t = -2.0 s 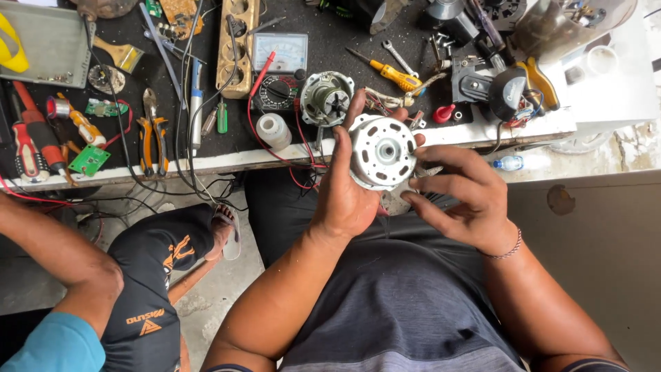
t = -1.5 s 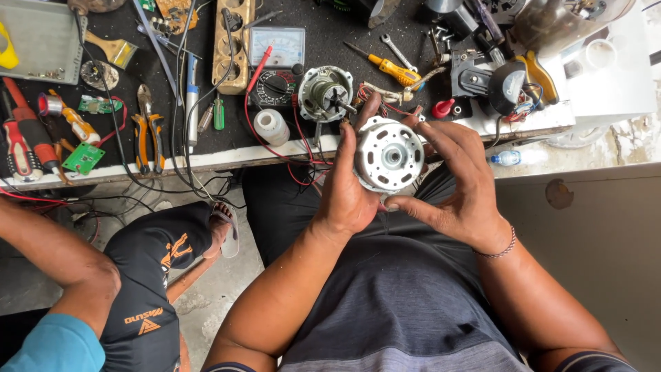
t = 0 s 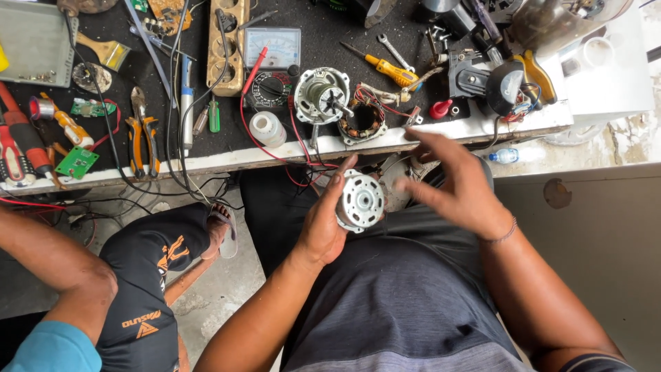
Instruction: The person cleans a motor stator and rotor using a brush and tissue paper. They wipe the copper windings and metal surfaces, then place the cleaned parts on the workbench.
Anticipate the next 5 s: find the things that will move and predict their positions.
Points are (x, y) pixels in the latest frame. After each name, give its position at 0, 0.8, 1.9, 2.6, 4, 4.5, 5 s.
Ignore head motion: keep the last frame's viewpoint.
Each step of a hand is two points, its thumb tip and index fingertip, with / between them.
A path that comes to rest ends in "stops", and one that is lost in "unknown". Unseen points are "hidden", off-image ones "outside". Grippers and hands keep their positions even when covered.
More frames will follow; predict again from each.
silver slotted motor end cover: (359, 200) (333, 207) (324, 208) (317, 210) (319, 212) stops
rotor with shaft in metal housing: (322, 95) (322, 95) (322, 71) (323, 45) (316, 46) stops
stator with copper windings and wires: (362, 121) (362, 121) (362, 121) (362, 121) (355, 119) (352, 103) (354, 97)
left hand: (338, 176)/(353, 156) (310, 187)/(325, 167) (302, 187)/(316, 167) (295, 190)/(309, 170) (297, 193)/(311, 173) stops
right hand: (399, 189)/(408, 128) (364, 93)/(339, 68) (337, 44)/(315, 36) (338, 16)/(321, 13) (365, 149)/(336, 99) (360, 135)/(340, 77) (353, 131)/(331, 60)

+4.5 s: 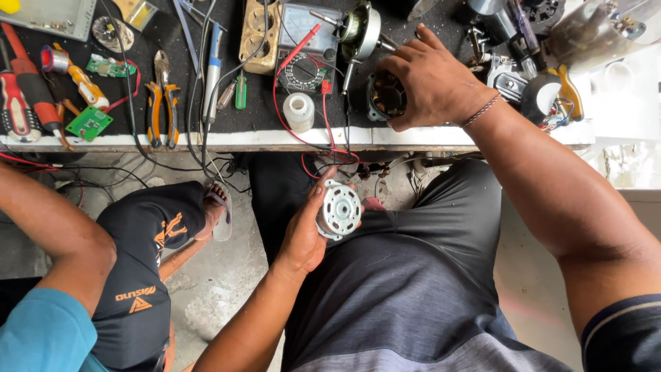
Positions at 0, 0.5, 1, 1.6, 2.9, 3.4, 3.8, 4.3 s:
silver slotted motor end cover: (339, 210) (343, 209) (372, 192) (385, 188) (357, 203) (359, 202) (370, 184) (402, 166)
left hand: (321, 189)/(333, 169) (323, 185)/(339, 166) (337, 163)/(365, 147) (350, 163)/(369, 143) (326, 176)/(351, 160) (327, 176)/(354, 158) (331, 159)/(360, 139) (358, 142)/(383, 119)
right hand: (393, 129)/(380, 67) (391, 125)/(378, 48) (395, 229)/(404, 148) (393, 230)/(412, 144) (446, 92)/(450, 80) (453, 37)/(446, 35) (462, 75)/(453, 38) (391, 203)/(429, 120)

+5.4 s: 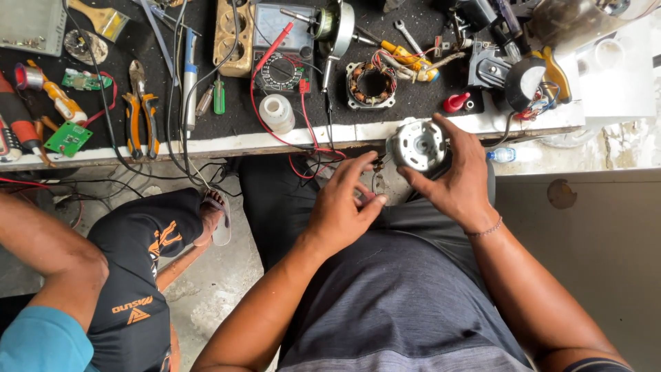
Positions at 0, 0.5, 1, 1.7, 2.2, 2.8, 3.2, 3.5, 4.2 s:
silver slotted motor end cover: (418, 146) (394, 176) (362, 177) (335, 191) (337, 190) (370, 156) (414, 124) (416, 120) (411, 117)
stator with copper windings and wires: (371, 85) (371, 85) (371, 85) (366, 83) (360, 71) (367, 69) stops
left hand: (382, 200)/(375, 154) (387, 208)/(375, 150) (375, 201)/(345, 151) (357, 216)/(314, 164) (360, 215)/(317, 164) (381, 183)/(353, 131) (402, 154)/(411, 95) (400, 148)/(414, 97) (403, 143)/(411, 102)
right hand: (402, 172)/(438, 114) (373, 208)/(402, 143) (377, 178)/(398, 105) (365, 117)/(356, 57) (354, 106)/(364, 39) (393, 154)/(405, 84) (397, 153)/(434, 97) (400, 144)/(437, 92) (396, 141)/(430, 89)

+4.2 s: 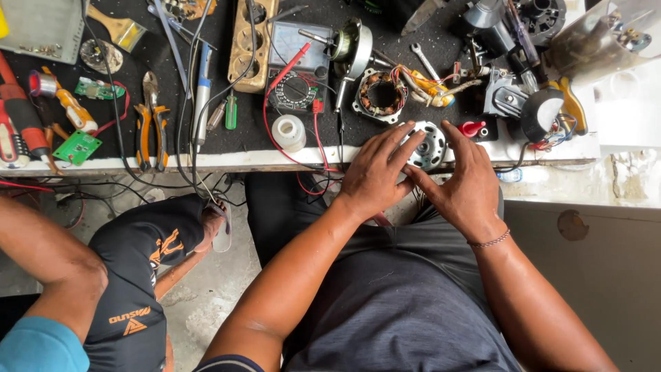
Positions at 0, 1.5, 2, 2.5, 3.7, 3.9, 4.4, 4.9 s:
left hand: (414, 170)/(425, 133) (412, 181)/(371, 100) (270, 131)/(342, 74) (252, 192)/(317, 133) (241, 182)/(317, 114) (284, 143)/(357, 90) (310, 202)/(349, 182) (132, 55)/(147, 27)
right hand: (408, 170)/(445, 121) (532, 145)/(487, 108) (503, 250)/(460, 152) (469, 296)/(423, 188) (626, 216)/(499, 140) (627, 230)/(491, 139) (624, 228)/(511, 163) (616, 253)/(501, 190)

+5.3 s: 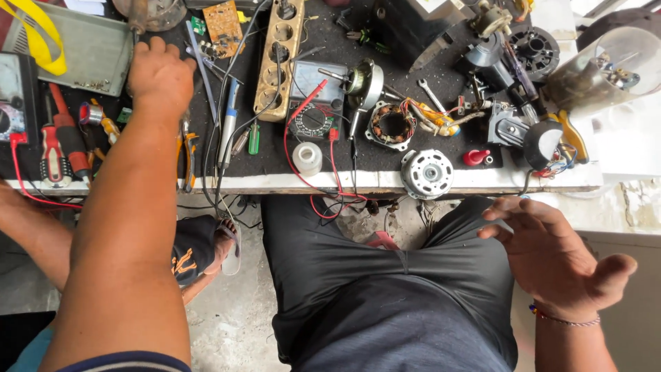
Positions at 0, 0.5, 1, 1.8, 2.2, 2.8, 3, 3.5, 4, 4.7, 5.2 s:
wooden-handled paintbrush: (169, 61) (170, 58) (221, 100) (499, 134) (472, 87) (452, 83) (448, 84) (436, 91) (409, 107) (406, 98) (425, 104)
left hand: (179, 85)/(183, 67) (179, 77)/(189, 62) (202, 123)/(150, 106) (400, 163)/(402, 145) (396, 157)/(396, 137) (394, 155)/(396, 137) (394, 156)/(396, 137) (393, 157)/(396, 136) (394, 161)/(398, 142) (394, 162)/(398, 141) (393, 161)/(382, 167)
right hand: (625, 262)/(527, 208) (611, 258)/(515, 211) (515, 236)/(465, 218) (500, 122)/(501, 100) (469, 79)/(450, 76) (440, 66)/(434, 72) (436, 71)/(435, 75) (428, 79)/(428, 80) (392, 98)/(405, 100) (386, 95)/(403, 89) (409, 112)/(419, 96)

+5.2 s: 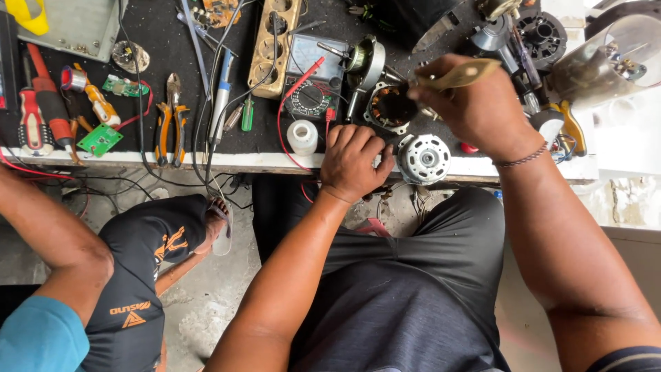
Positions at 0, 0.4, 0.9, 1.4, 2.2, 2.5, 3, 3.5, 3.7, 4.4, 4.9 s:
wooden-handled paintbrush: (426, 87) (425, 97) (448, 88) (465, 80) (485, 79) (512, 66) (520, 74) (455, 67) (443, 60) (435, 75) (417, 80)
left hand: (390, 146)/(378, 151) (390, 145)/(377, 149) (389, 145)/(392, 121) stops
right hand: (409, 94)/(420, 78) (405, 100)/(407, 96) (441, 69)/(447, 75) (463, 56)/(469, 70) (483, 52)/(490, 64) (503, 52)/(504, 61) (520, 55)/(523, 64) (457, 50)/(458, 60) (436, 46)/(438, 51) (434, 54)/(440, 62) (413, 66)/(416, 67)

